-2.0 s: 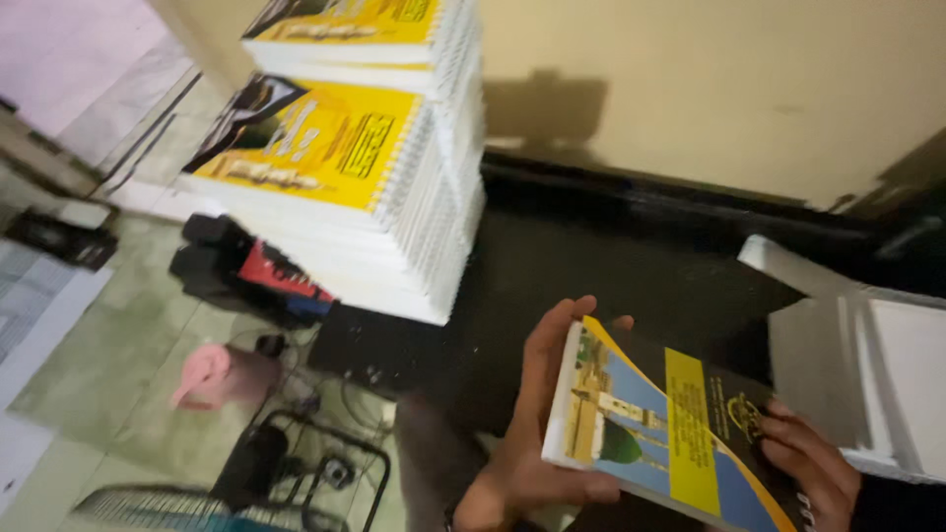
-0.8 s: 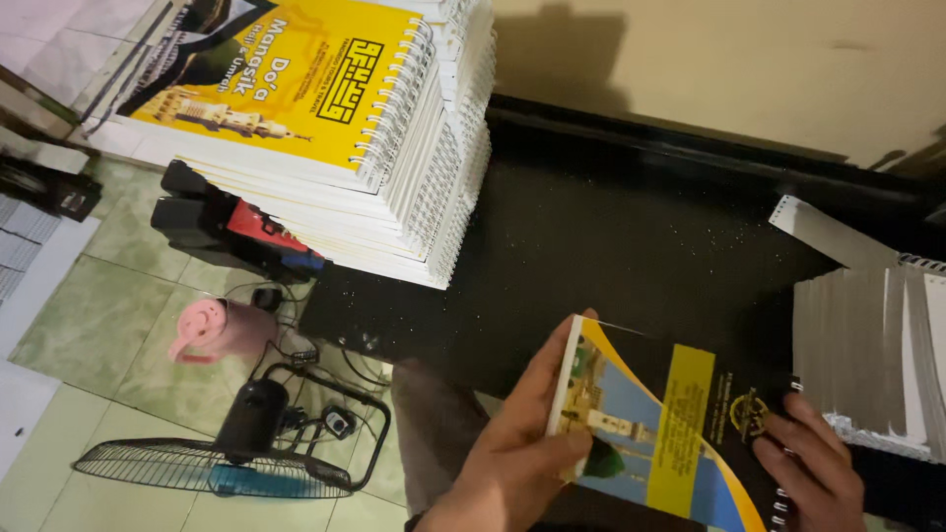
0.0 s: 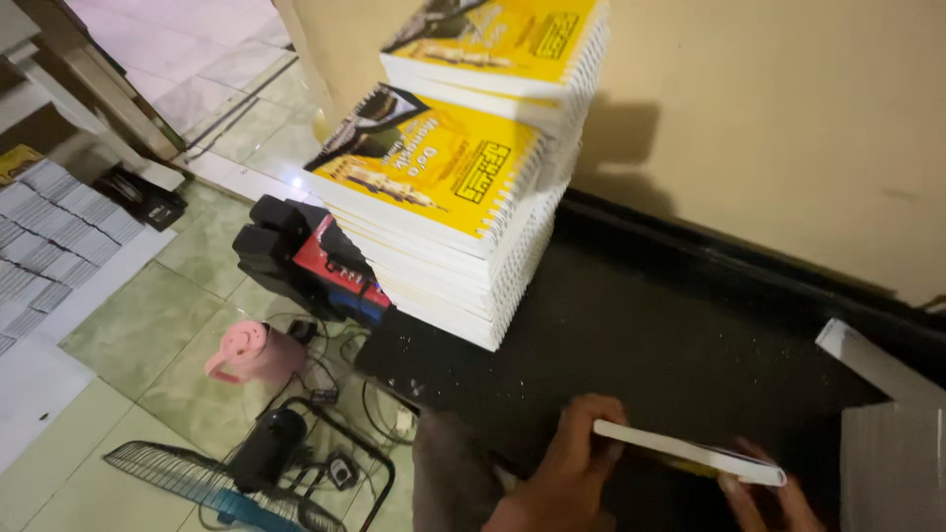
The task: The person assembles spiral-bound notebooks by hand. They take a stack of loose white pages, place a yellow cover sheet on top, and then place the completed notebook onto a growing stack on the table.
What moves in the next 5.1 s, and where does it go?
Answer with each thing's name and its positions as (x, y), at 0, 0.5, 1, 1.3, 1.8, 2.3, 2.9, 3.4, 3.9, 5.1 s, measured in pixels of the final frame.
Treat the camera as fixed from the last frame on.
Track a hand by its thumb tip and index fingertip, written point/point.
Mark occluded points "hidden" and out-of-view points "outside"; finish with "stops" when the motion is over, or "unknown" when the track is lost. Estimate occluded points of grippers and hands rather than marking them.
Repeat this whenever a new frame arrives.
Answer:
spiral notebook with yellow cover: (687, 455) (658, 403) (447, 127) (431, 147) (436, 155) (400, 148) hidden hidden hidden (331, 147)
spiral notebook with yellow cover: outside outside outside outside outside outside outside outside outside (612, 471)
left hand: (612, 447)/(618, 426) (550, 421)/(526, 334) (287, 102)/(302, 87) (330, 188)/(296, 118) (345, 178)/(315, 119) (307, 196)/(267, 135) (568, 437)/(571, 398) (558, 446)/(565, 417) (554, 503)/(570, 468) (585, 483)/(603, 462)
right hand: (720, 469)/(739, 441) (726, 444)/(740, 445) (482, 228)/(496, 168) (468, 238)/(476, 175) (478, 240)/(477, 206) (501, 287)/(502, 244) outside outside outside (650, 503)/(638, 484)

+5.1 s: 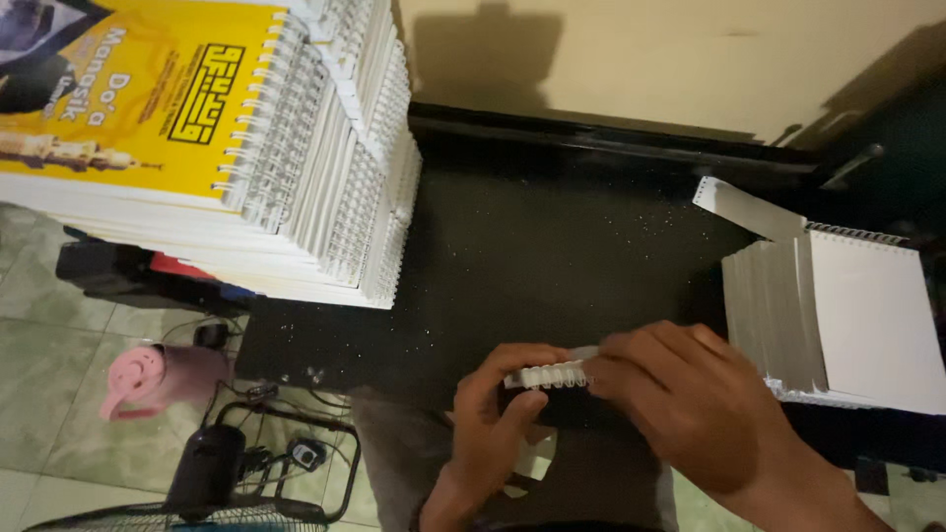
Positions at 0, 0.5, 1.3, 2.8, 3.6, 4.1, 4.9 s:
spiral notebook with yellow cover: (559, 374) (553, 380) (591, 390) (585, 316) (594, 237) (599, 210) (604, 204)
left hand: (541, 386)/(553, 360) (551, 401)/(539, 371) (584, 416)/(568, 377) (563, 365)/(532, 309) (571, 296)/(551, 224) (585, 255)/(553, 186) (594, 252)/(562, 185)
right hand: (602, 382)/(588, 370) (603, 388)/(585, 377) (646, 397)/(619, 367) (626, 346)/(633, 316) (595, 304)/(628, 250) (601, 265)/(633, 221) (605, 264)/(635, 220)

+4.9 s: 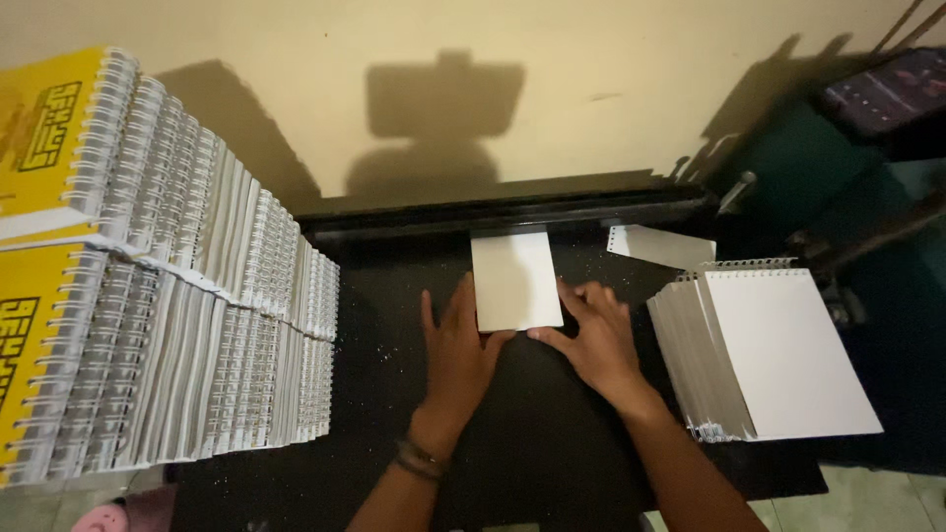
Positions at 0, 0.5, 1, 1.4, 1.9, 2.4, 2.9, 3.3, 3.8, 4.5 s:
spiral notebook with yellow cover: (516, 279) (515, 280) (516, 282) (515, 281) (515, 282) (514, 284) (516, 284) (512, 322) (540, 357) (538, 351)
left hand: (516, 330)/(470, 272) (514, 331)/(468, 274) (513, 331)/(467, 275) (513, 331)/(467, 277) (512, 330)/(461, 276) (512, 330)/(463, 277) (516, 335)/(464, 277) (492, 317)/(463, 296) (493, 363)/(488, 340) (493, 360)/(488, 337)
right hand: (534, 334)/(554, 283) (533, 333)/(554, 280) (532, 334)/(556, 283) (535, 333)/(557, 282) (533, 332)/(556, 281) (533, 333)/(555, 282) (533, 334)/(556, 282) (544, 307)/(556, 290) (562, 355)/(561, 325) (560, 354)/(556, 330)

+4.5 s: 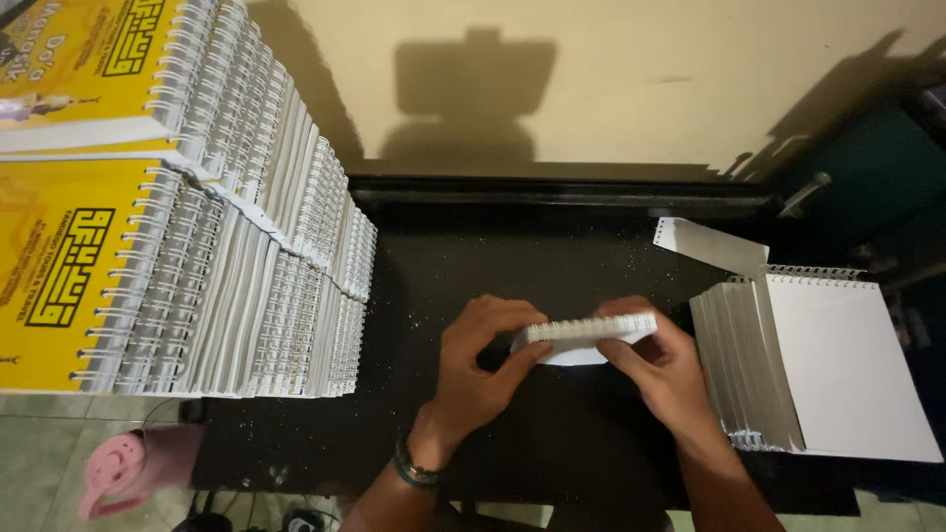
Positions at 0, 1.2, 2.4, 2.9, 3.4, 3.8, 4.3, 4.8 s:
spiral notebook with yellow cover: (585, 337) (566, 294) (521, 282) (527, 303) (557, 301) (553, 299) (560, 296) (565, 291)
left hand: (544, 340)/(543, 315) (573, 344)/(557, 289) (480, 305)/(485, 279) (480, 320)/(487, 282) (535, 315)/(523, 281) (538, 317)/(492, 257) (524, 305)/(512, 280) (515, 314)/(502, 279)
right hand: (603, 343)/(601, 318) (565, 332)/(603, 261) (684, 289)/(681, 266) (605, 326)/(616, 298) (613, 312)/(628, 291) (609, 314)/(612, 290) (613, 299)/(617, 277) (606, 305)/(610, 282)

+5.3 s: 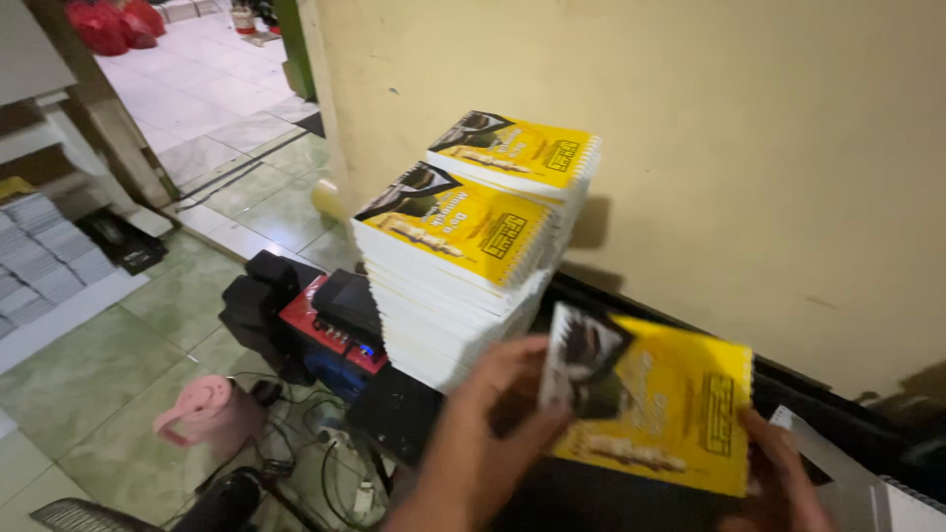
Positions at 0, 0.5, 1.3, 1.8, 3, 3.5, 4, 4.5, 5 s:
spiral notebook with yellow cover: (647, 399) (457, 217) (455, 213) (452, 214) (468, 215) (468, 215) (468, 215) hidden hidden
left hand: (571, 408)/(559, 354) (358, 171)/(375, 159) (371, 232)/(354, 188) (369, 229)/(360, 188) (504, 358)/(491, 316) (508, 337)/(495, 291) (572, 444)/(577, 418) (600, 499)/(610, 480) (650, 496)/(661, 476)
right hand: (733, 490)/(737, 420) (498, 292)/(527, 232) (497, 289)/(517, 249) (509, 340)/(535, 283) unknown

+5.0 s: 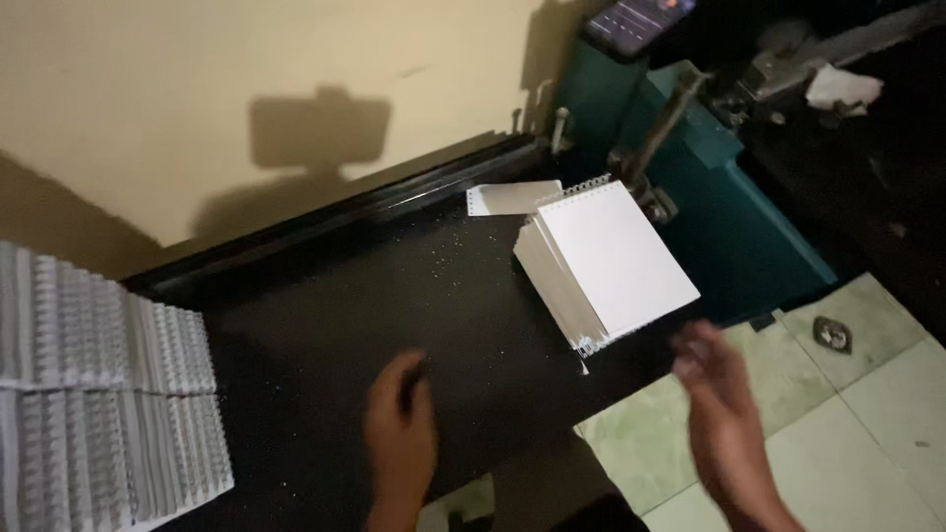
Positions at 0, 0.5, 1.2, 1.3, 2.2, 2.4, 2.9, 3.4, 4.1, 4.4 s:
stack of white spiral-bound notebooks: (606, 266) (591, 272) (574, 253) (573, 253) (576, 282) (578, 289) (612, 294) (578, 266) (557, 262) (565, 259)
left hand: (422, 382)/(419, 353) (508, 301)/(508, 269) (530, 354)/(493, 295) (516, 342)/(490, 288) (584, 429)/(527, 358) (576, 430)/(543, 371) (517, 413)/(516, 351) (648, 377)/(602, 311) (575, 330)/(525, 303) (511, 271)/(502, 275)
right hand: (685, 360)/(700, 327) (622, 368)/(622, 308) (612, 338)/(624, 282) (617, 335)/(631, 281) (648, 333)/(647, 287) (661, 327)/(598, 323) (674, 316)/(644, 280) (603, 232)/(560, 226) (579, 217)/(563, 237) (628, 236)/(606, 259)

